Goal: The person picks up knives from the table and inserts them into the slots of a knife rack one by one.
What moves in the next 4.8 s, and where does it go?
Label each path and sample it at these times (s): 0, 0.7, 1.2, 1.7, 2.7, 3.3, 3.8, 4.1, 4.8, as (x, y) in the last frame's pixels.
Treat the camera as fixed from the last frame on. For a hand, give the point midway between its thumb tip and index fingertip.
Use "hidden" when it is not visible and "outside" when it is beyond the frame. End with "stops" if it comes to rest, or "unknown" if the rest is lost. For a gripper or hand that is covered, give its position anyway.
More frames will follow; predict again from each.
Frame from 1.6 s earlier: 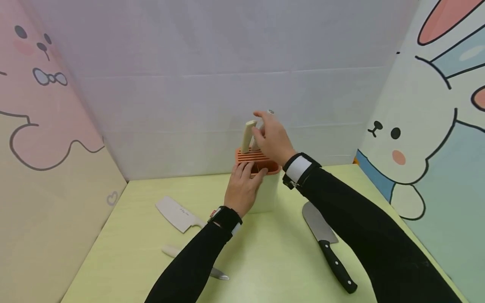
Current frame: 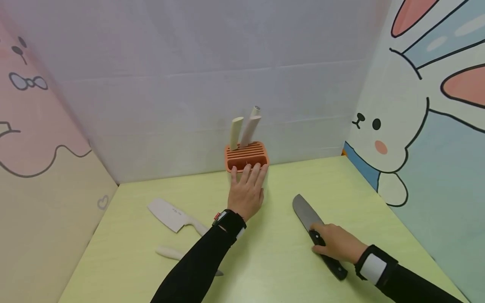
black-handled santoku knife: (315, 233) (304, 218) (305, 218) (306, 222) (303, 224) (305, 225) (307, 222) (307, 219) (305, 192)
right hand: (309, 240) (300, 221) (301, 227) (298, 230) (295, 229) (296, 228) (300, 224) (300, 221) (295, 192)

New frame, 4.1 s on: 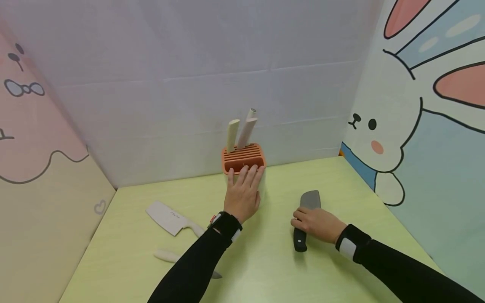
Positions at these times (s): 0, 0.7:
black-handled santoku knife: (305, 220) (302, 194)
right hand: (298, 223) (292, 194)

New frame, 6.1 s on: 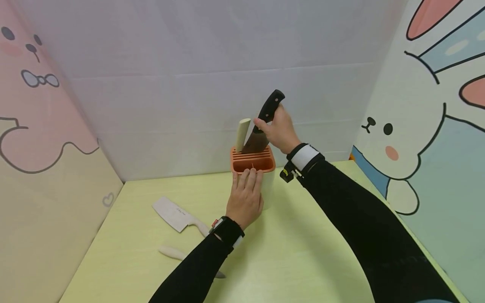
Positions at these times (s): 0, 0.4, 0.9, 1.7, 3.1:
black-handled santoku knife: (262, 128) (260, 135) (257, 140) (257, 145) (259, 143)
right hand: (259, 117) (260, 118) (260, 124) (261, 131) (259, 166)

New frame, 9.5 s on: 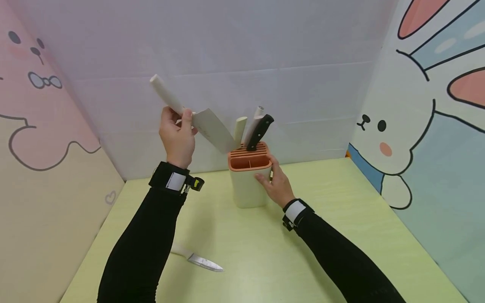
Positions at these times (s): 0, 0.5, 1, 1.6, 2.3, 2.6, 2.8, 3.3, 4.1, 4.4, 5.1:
white cleaver: (203, 120) (219, 121) (224, 124) (238, 131) (248, 136) (249, 140) stops
left hand: (186, 108) (204, 106) (212, 108) (233, 116) (245, 127) (247, 134) (247, 139) (247, 145) (246, 148) (245, 148) (217, 152)

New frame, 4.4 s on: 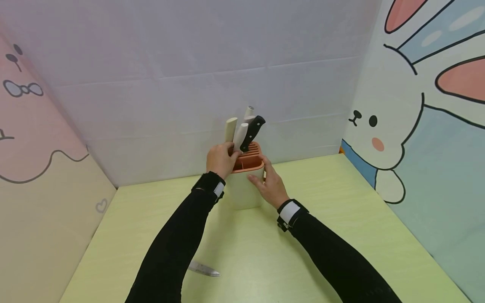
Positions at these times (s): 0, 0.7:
left hand: (237, 149) (208, 154)

